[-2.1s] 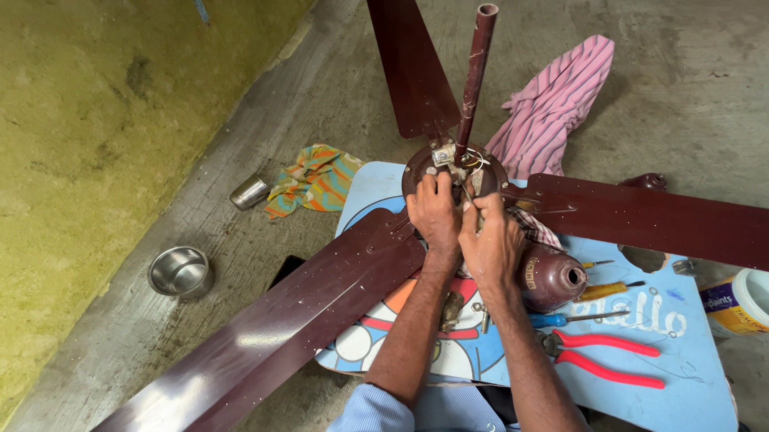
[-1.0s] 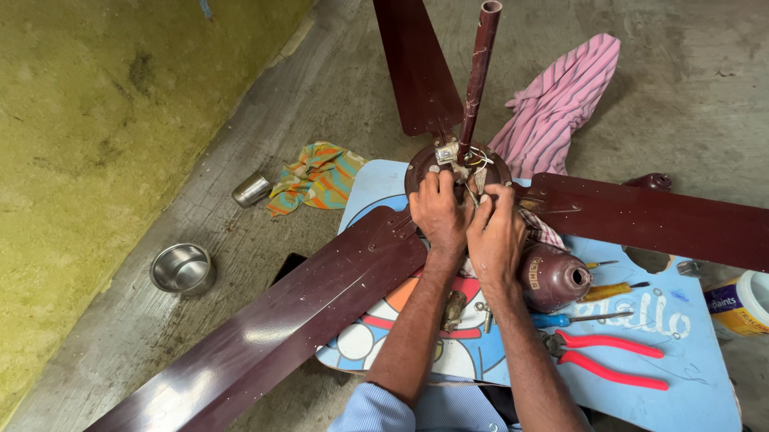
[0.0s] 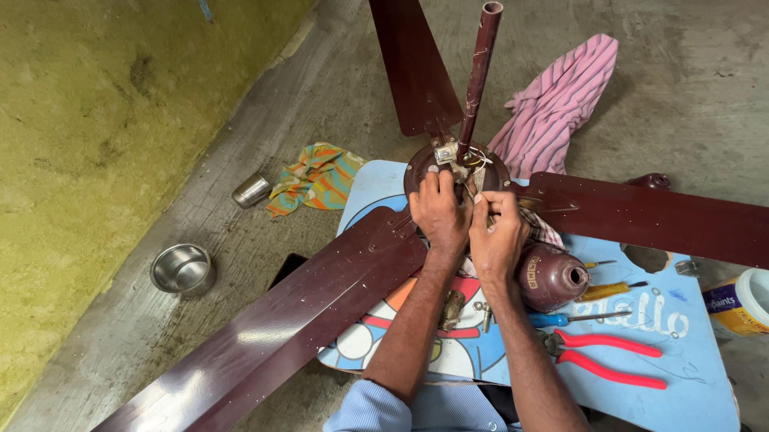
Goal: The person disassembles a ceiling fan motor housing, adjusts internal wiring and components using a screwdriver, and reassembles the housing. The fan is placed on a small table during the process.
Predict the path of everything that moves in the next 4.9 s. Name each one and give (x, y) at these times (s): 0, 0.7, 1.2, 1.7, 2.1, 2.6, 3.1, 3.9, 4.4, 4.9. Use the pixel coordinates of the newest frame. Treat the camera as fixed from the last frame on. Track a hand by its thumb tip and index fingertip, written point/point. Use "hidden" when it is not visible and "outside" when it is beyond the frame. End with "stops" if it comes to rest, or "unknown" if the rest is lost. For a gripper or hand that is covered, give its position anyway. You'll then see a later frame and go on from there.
left hand: (467, 188)/(451, 183) (469, 192)/(451, 181) (466, 190)/(448, 182) (465, 189)/(448, 181) (469, 186)/(451, 182) (465, 188)/(452, 180) (463, 187)/(462, 165) stops

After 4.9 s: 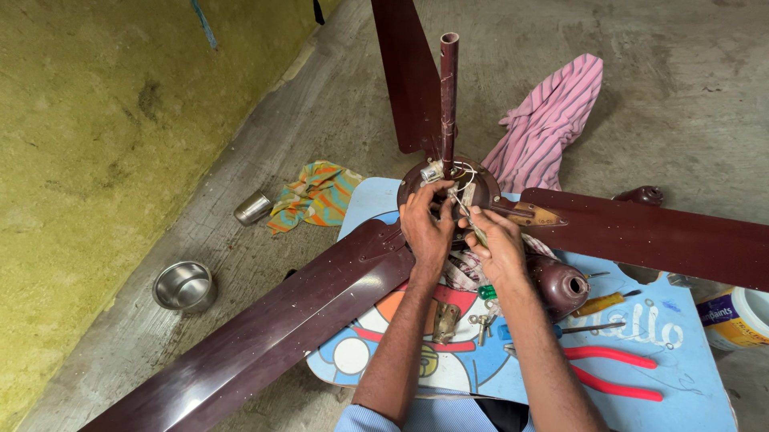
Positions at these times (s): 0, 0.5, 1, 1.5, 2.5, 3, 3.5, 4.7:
small tester screwdriver: (472, 222) (460, 208) (465, 210) (467, 212) (465, 219) (513, 193) (488, 169) (467, 194)
right hand: (474, 209)/(464, 210) (463, 218)/(461, 200) (462, 214)/(459, 199) (466, 210)/(464, 194) (465, 212)/(459, 202) (498, 206)/(511, 179) (470, 183)/(483, 151) (465, 198)/(467, 177)

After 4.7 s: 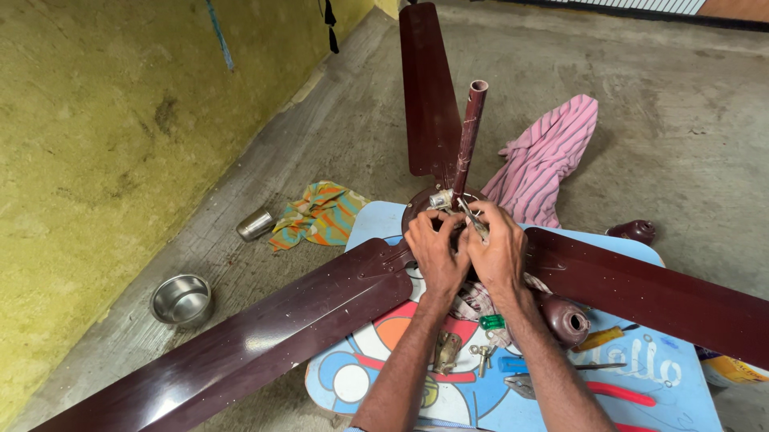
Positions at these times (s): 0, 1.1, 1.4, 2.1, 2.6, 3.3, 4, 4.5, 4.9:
small tester screwdriver: (473, 220) (464, 215) (466, 220) (493, 208) (494, 204) (487, 215) (494, 214) (488, 218) (487, 219)
right hand: (472, 224)/(475, 204) (483, 225)/(478, 217) (481, 229)/(483, 221) (480, 221)/(489, 237) (483, 213)/(481, 212) (473, 230)/(472, 219) (479, 225)/(477, 219) (478, 226)/(479, 214) (477, 225)/(477, 212)

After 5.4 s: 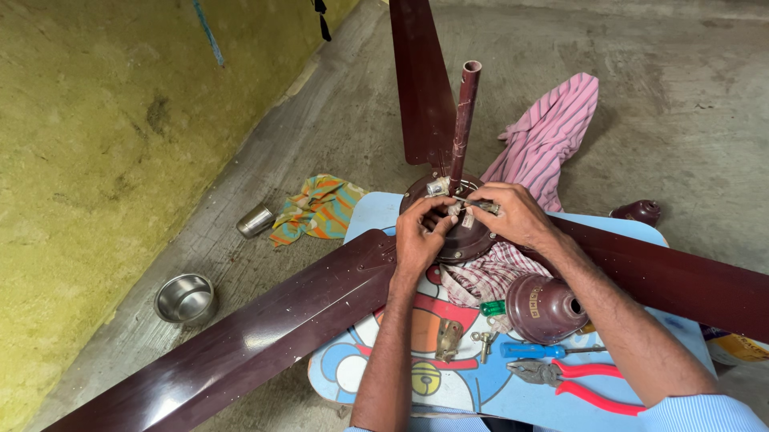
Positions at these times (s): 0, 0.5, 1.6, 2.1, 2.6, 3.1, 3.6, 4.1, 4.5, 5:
small tester screwdriver: (482, 205) (482, 204) (475, 209) (481, 229) (472, 245) (465, 238) (460, 229) (470, 233) (477, 236) (480, 232)
right hand: (472, 211)/(471, 198) (472, 210)/(472, 198) (469, 214)/(468, 200) (479, 242)/(472, 233) (463, 244)/(470, 230) (460, 240)/(462, 231) (455, 234)/(460, 230) (465, 233)/(472, 229) (471, 232)/(477, 226) (477, 223)/(485, 221)

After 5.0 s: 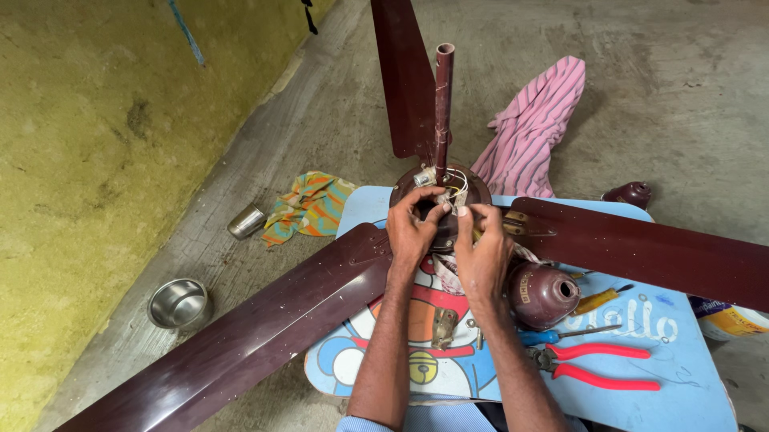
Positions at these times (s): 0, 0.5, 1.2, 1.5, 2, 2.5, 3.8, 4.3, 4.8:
right hand: (463, 213)/(472, 211) (456, 225)/(466, 223) (454, 221)/(465, 218) (459, 215)/(467, 214) (465, 221)/(452, 210) (463, 222)/(454, 208) (452, 226)/(453, 204) (459, 220)/(451, 220) (453, 214)/(461, 215)

